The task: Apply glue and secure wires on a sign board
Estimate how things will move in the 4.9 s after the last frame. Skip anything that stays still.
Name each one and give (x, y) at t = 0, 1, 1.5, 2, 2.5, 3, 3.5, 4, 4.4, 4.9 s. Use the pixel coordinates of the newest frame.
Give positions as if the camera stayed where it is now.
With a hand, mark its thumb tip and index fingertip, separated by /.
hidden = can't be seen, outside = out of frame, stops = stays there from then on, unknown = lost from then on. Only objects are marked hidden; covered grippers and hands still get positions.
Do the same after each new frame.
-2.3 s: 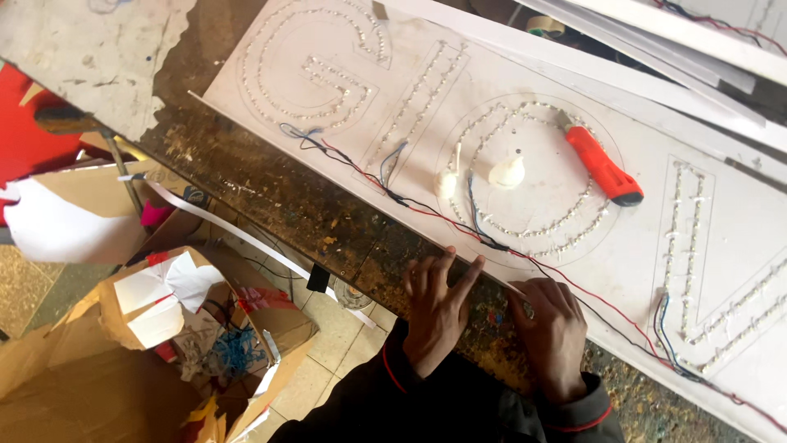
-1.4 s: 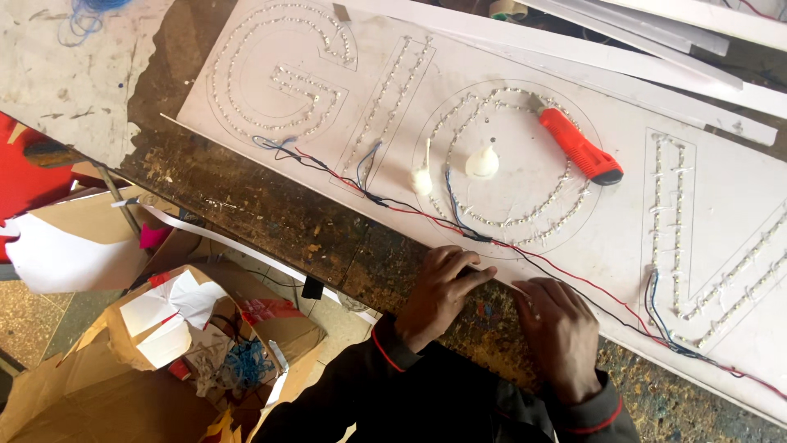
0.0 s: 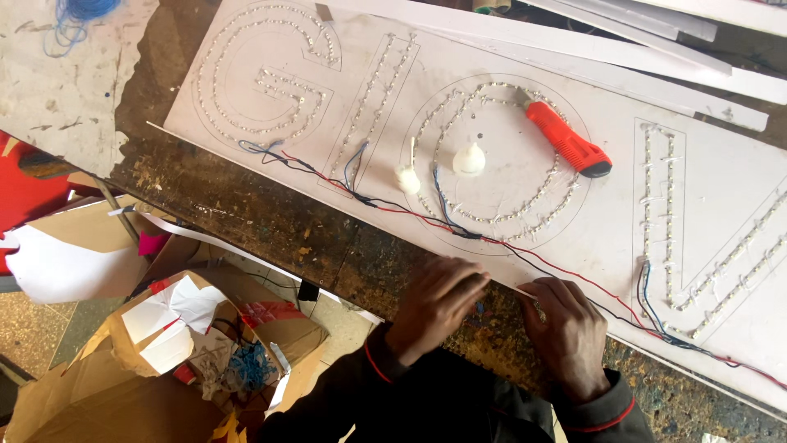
white glue bottle with conical tip: (469, 160) (469, 160) (507, 161) (527, 227) (495, 235) (477, 234) (503, 247) (535, 258) (558, 272) (508, 252)
left hand: (481, 291)/(485, 277) (525, 342)/(508, 286) (520, 338)/(514, 285) (525, 340)/(516, 289) (524, 331)/(514, 294) (517, 327)/(509, 299) (515, 324)/(511, 297) (511, 326)/(507, 299) (512, 322)/(509, 296) (515, 318)/(511, 298)
right hand: (519, 291)/(522, 292) (510, 236)/(509, 233) (492, 176)/(519, 188) (510, 228)/(519, 229) (482, 250)/(493, 227) (466, 247)/(470, 230) (497, 264)/(497, 242) (523, 275)/(520, 258) (548, 289)/(543, 273) (492, 268)/(493, 246)

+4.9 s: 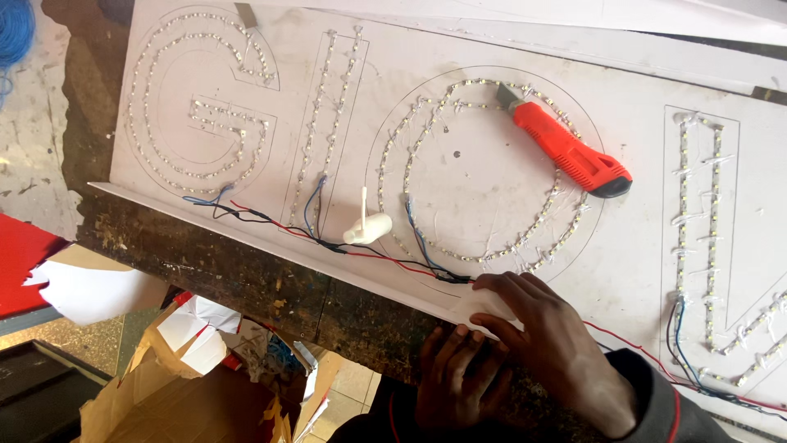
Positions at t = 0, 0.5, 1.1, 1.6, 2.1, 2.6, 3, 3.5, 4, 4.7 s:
white glue bottle with conical tip: (489, 306) (503, 313) (537, 268) (485, 195) (473, 212) stops
small white bottle with long thin nozzle: (368, 228) (368, 228) (368, 228) (368, 228) (377, 228) (447, 260) (515, 291) (486, 297) (495, 279) (561, 265)
left hand: (509, 368)/(502, 349) (507, 370)/(505, 350) (507, 366)/(507, 346) (488, 365)/(505, 349) (473, 357)/(498, 346) (479, 355)/(499, 343) (485, 356)/(499, 345) (483, 358)/(499, 351) (481, 363)/(499, 353) (489, 355)/(499, 350)
right hand: (475, 321)/(476, 290) (488, 327)/(484, 294) (533, 287)/(560, 251) (513, 208)/(521, 174) (358, 235)/(390, 220) (518, 274)/(534, 345) (515, 270)/(530, 293) (485, 271)/(493, 307) (486, 260)/(489, 265) (533, 269)/(548, 248)

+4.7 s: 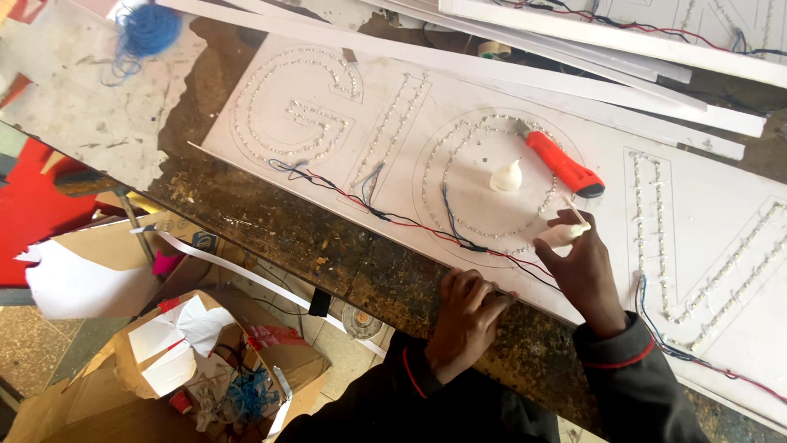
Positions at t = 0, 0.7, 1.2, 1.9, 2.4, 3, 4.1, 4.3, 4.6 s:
left hand: (503, 303)/(513, 294) (484, 294)/(509, 295) (487, 292)/(498, 287) (486, 295)/(496, 288) (479, 292)/(495, 287) (475, 289)/(491, 288) (533, 317)/(558, 315) (532, 313)/(557, 314) (532, 310)/(569, 311)
right hand: (539, 242)/(550, 230) (546, 318)/(551, 296) (538, 320)/(545, 316) (543, 324)/(551, 321) (547, 320)/(553, 321) (545, 319)/(554, 321) (568, 331)/(572, 331) (565, 328)/(574, 330) (566, 323)/(583, 332)

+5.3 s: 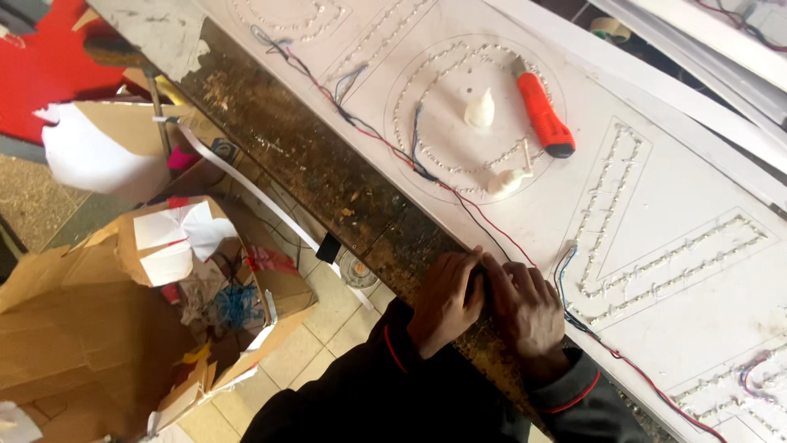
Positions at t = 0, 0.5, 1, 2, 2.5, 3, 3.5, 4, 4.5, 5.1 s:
left hand: (480, 277)/(482, 250) (465, 259)/(472, 234) (470, 251)/(475, 248) (468, 249)/(470, 247) (472, 250)/(476, 245) (464, 249)/(473, 245) (478, 266)/(492, 219) (415, 246)/(425, 243) (434, 225)/(450, 218) (447, 239)/(464, 226)
right hand: (501, 275)/(486, 257) (503, 274)/(487, 258) (501, 275)/(486, 257) (511, 295)/(498, 274) (517, 300)/(505, 283) (527, 311)/(516, 297) (531, 311)/(516, 299) (532, 314)/(517, 291) (532, 316)/(517, 290) (536, 325)/(513, 288)

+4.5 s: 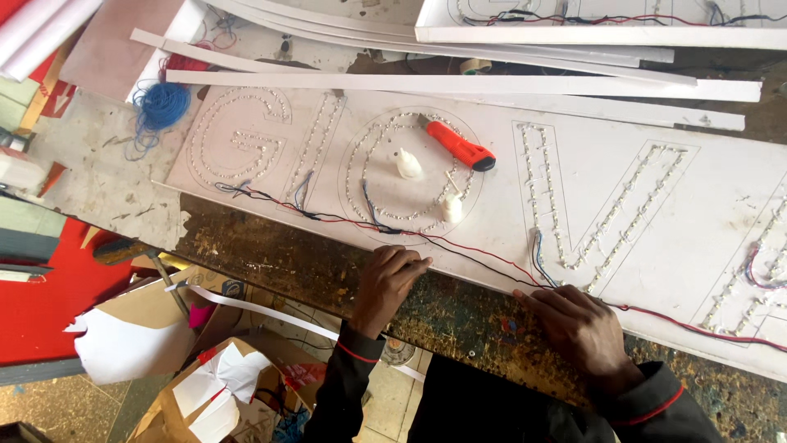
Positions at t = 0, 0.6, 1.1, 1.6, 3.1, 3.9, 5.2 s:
left hand: (421, 270)/(429, 258) (440, 277)/(445, 259) (451, 277)/(472, 259) (446, 274)/(474, 261) (451, 280)/(471, 267) (451, 278)/(470, 266) (487, 317)/(485, 293)
right hand: (543, 310)/(516, 293) (551, 316)/(512, 293) (544, 310)/(511, 291) (525, 309)/(512, 290) (507, 304)/(520, 300) (512, 305)/(493, 293) (507, 314)/(490, 295)

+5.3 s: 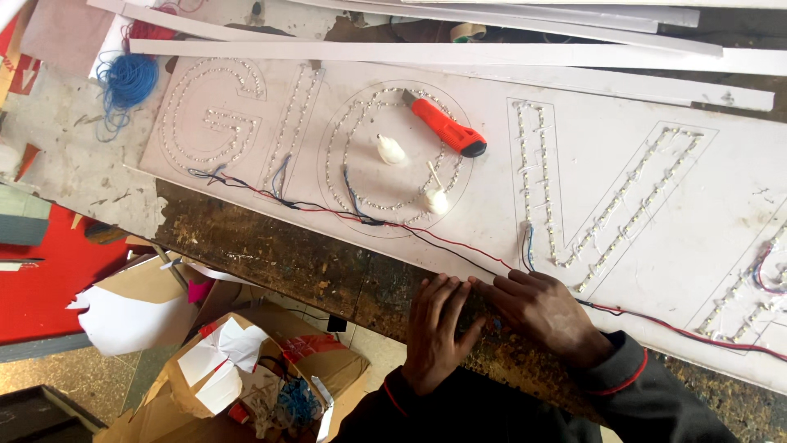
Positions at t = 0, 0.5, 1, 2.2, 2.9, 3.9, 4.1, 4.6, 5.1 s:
white glue bottle with conical tip: (390, 150) (390, 150) (390, 150) (501, 242) (481, 251) (443, 243) (453, 243) (485, 248) (511, 259)
left hand: (484, 316)/(467, 283) (483, 321)/(475, 287) (486, 317)/(479, 286) (487, 305)/(477, 283) (468, 298)/(474, 281) (468, 294)/(472, 286) (469, 290)/(473, 277) (469, 297)/(472, 283) (467, 302)/(471, 288)
right hand: (493, 306)/(475, 284) (479, 302)/(481, 285) (459, 183)/(459, 170) (499, 245)/(493, 245) (477, 263)/(485, 249) (442, 256)/(440, 242) (449, 257)/(447, 242) (481, 262)/(474, 247) (507, 274)/(498, 254)

